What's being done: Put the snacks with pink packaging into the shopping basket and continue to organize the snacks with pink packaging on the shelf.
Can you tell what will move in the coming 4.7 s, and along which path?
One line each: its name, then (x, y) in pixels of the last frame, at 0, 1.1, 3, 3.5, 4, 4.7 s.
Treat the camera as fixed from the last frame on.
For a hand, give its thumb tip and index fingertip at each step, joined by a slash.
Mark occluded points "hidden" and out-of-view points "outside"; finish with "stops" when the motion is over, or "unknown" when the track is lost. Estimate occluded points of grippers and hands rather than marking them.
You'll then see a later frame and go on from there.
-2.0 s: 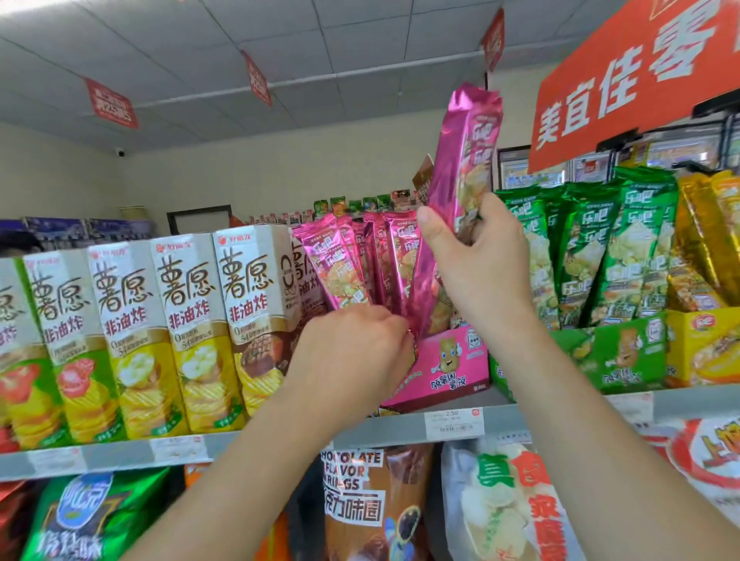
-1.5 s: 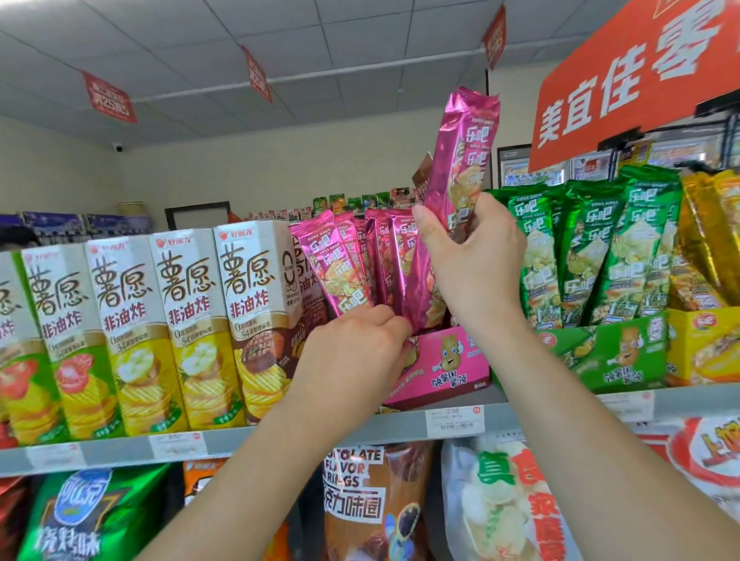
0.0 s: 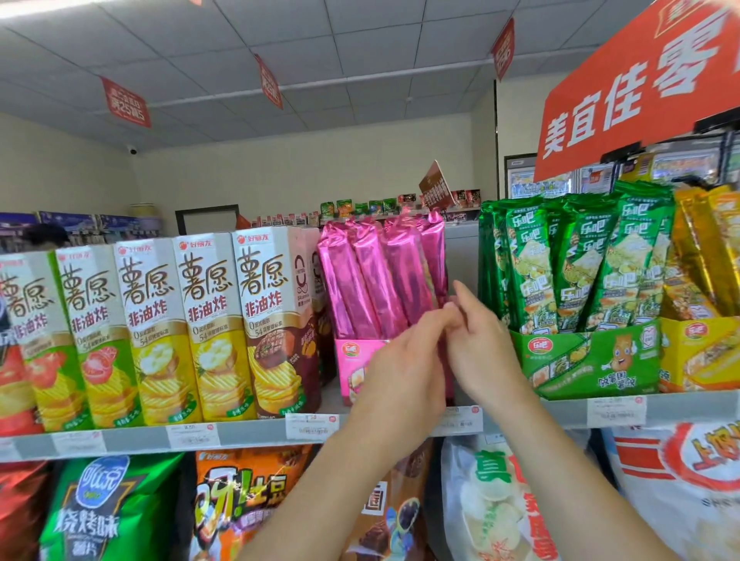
long pink foil snack pack: hidden (359, 291) (432, 492) (607, 557) outside outside
pink cardboard display box: (382, 368) (440, 373) stops
left hand: (434, 349)/(463, 317) (379, 317)/(345, 272) (362, 346)/(380, 318) (478, 429)/(490, 399) (497, 449)/(520, 439) (719, 548)/(643, 498)
right hand: (446, 305)/(454, 276) (406, 366)/(391, 307) outside/(445, 553) outside/(640, 553) outside outside

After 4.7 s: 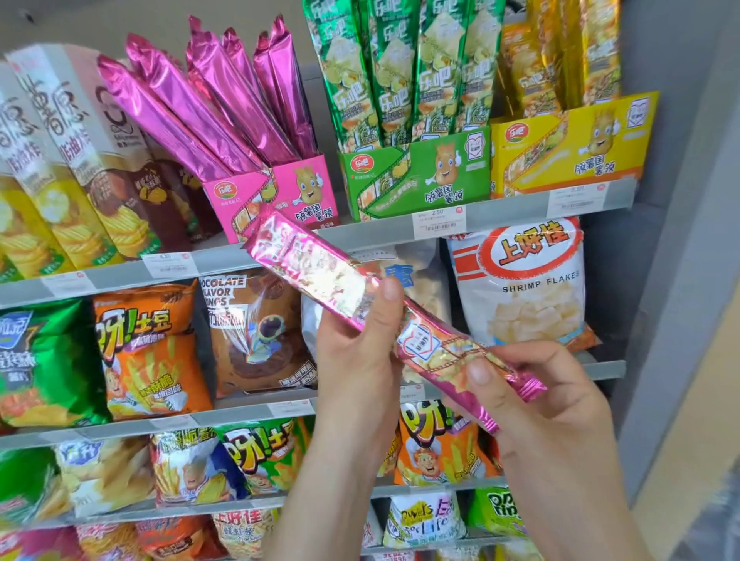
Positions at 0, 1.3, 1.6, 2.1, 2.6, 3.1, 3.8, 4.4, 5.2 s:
long pink foil snack pack: (391, 318) (377, 273) (384, 283) (387, 271) (370, 251) (338, 244) outside outside (225, 51)
left hand: (397, 286)/(395, 273) (433, 311)/(393, 267) (425, 302)/(374, 265) (407, 294)/(407, 275) (396, 289)/(401, 275) (394, 274)/(402, 267) (290, 135)/(295, 138) (281, 187)/(265, 182) (206, 113)/(206, 56)
right hand: (485, 385)/(483, 358) (454, 393)/(436, 348) (446, 398)/(446, 366) (429, 403)/(438, 375) (439, 386)/(427, 342) (408, 376)/(425, 315) (335, 108)/(310, 95) (259, 102)/(277, 77) (214, 85)/(234, 59)

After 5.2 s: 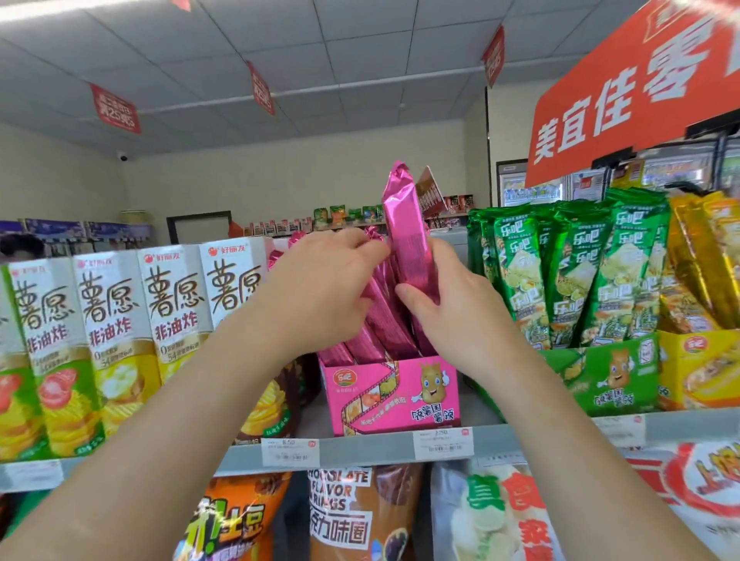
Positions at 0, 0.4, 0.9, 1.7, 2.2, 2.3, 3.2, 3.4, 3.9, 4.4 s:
long pink foil snack pack: (413, 252) (416, 284) (409, 290) stops
long pink foil snack pack: hidden (381, 295) (358, 234) (378, 471) (392, 490) (382, 499) (376, 510) (387, 508) (413, 447) (455, 485)
left hand: (369, 295)/(376, 246) (384, 271)/(401, 226) (345, 166)/(314, 94) (289, 346)/(316, 347) (287, 408)/(305, 388) (277, 420)/(293, 398) (239, 400)/(256, 436) (207, 385)/(233, 409) (357, 477)/(373, 389) (431, 524)/(422, 428)
right hand: (393, 278)/(407, 253) (403, 317)/(425, 312) (416, 320)/(459, 277) outside/(400, 462) (400, 555)/(424, 475) outside/(423, 468) outside/(426, 484) outside/(455, 489) (483, 513)/(508, 445) (468, 503)/(500, 461)

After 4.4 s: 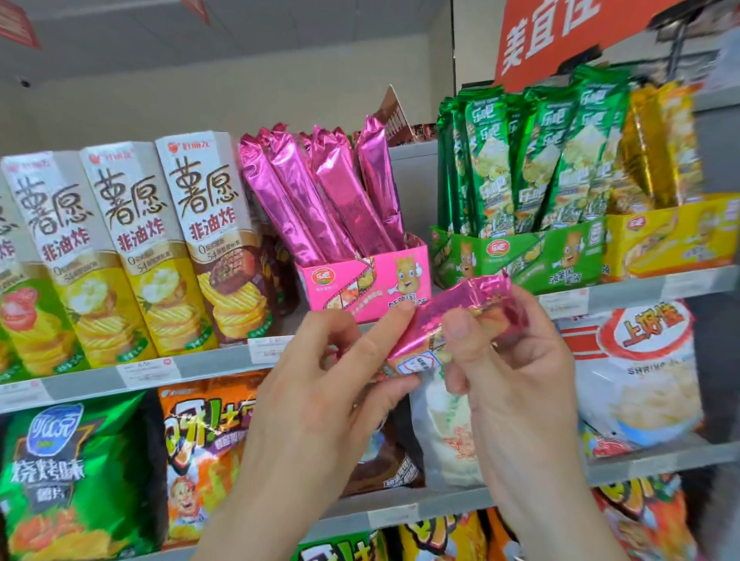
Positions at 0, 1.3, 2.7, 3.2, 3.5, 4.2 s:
long pink foil snack pack: (430, 330) (406, 361) hidden outside (375, 99) (382, 175)
left hand: (410, 371)/(399, 292) (310, 287)/(308, 242) (468, 299)/(444, 278) (358, 178)/(323, 121) (345, 166)/(339, 123) (363, 139)/(367, 106)
right hand: (443, 328)/(469, 302) (463, 388)/(436, 320) (368, 191)/(367, 124) (415, 119)/(426, 42) (398, 161)/(393, 105) (407, 237)/(401, 229)

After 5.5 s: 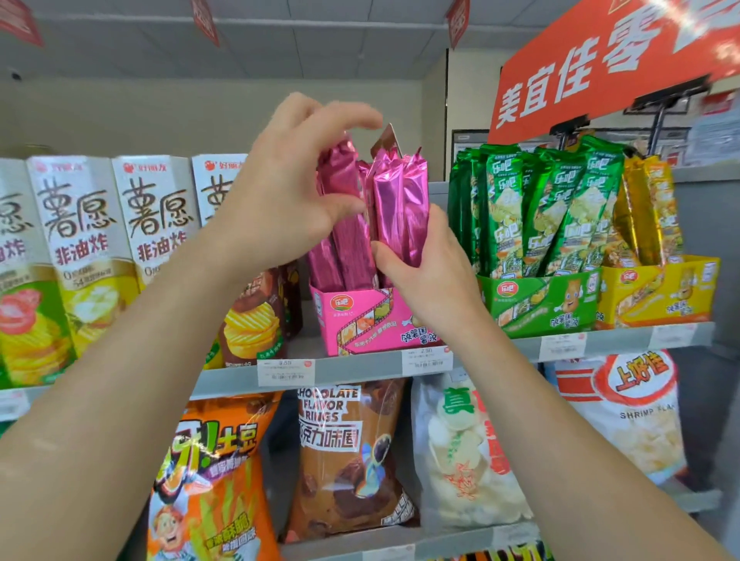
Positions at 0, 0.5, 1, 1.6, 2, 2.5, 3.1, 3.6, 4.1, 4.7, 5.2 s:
long pink foil snack pack: (347, 214) (333, 284) (315, 375) (408, 409) (443, 390) (446, 385) (441, 375) (438, 348) (428, 348) (449, 304) (432, 279)
right hand: (370, 242)/(415, 210) (353, 253)/(407, 206) (399, 324)/(401, 283) (456, 428)/(414, 424) (470, 440)/(447, 411) (462, 441)/(469, 397) (456, 462)/(441, 411) (445, 442)/(442, 433) (501, 383)/(412, 405) (524, 380)/(457, 355) (509, 398)/(475, 352)

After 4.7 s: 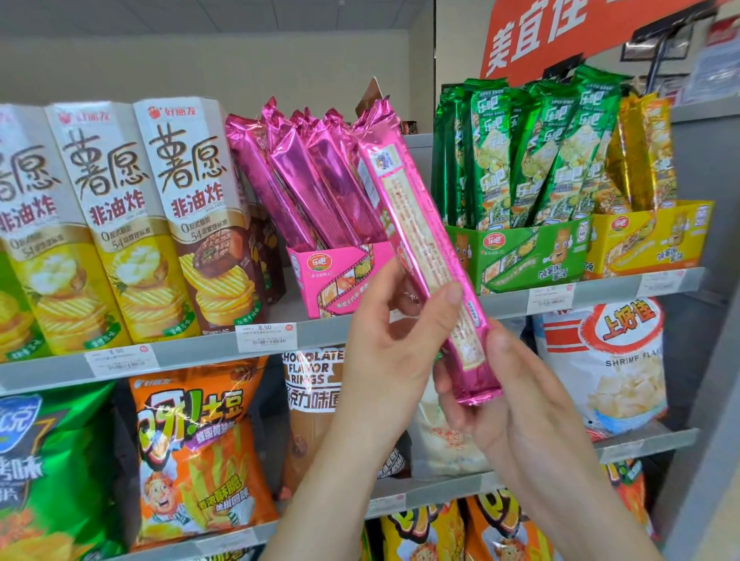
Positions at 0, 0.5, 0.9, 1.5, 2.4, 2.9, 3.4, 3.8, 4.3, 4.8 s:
long pink foil snack pack: (428, 254) (410, 228) (412, 223) (402, 235) (393, 252) (422, 248) (473, 24) (377, 159) (385, 158) (365, 161)
left hand: (458, 285)/(452, 274) (453, 295)/(446, 277) (443, 286)/(442, 257) (446, 288)/(446, 276) (396, 226)/(393, 227) (485, 251)/(410, 230) (289, 146)/(268, 74) (288, 151)/(285, 92) (268, 145)/(285, 113) (258, 160)/(247, 85)
right hand: (505, 327)/(438, 308) (489, 347)/(457, 304) (476, 385)/(459, 321) (447, 371)/(481, 338) (419, 379)/(450, 313) (419, 336)/(422, 271) (435, 120)/(449, 65) (382, 203)/(386, 197) (338, 200)/(398, 147) (304, 211)/(347, 124)

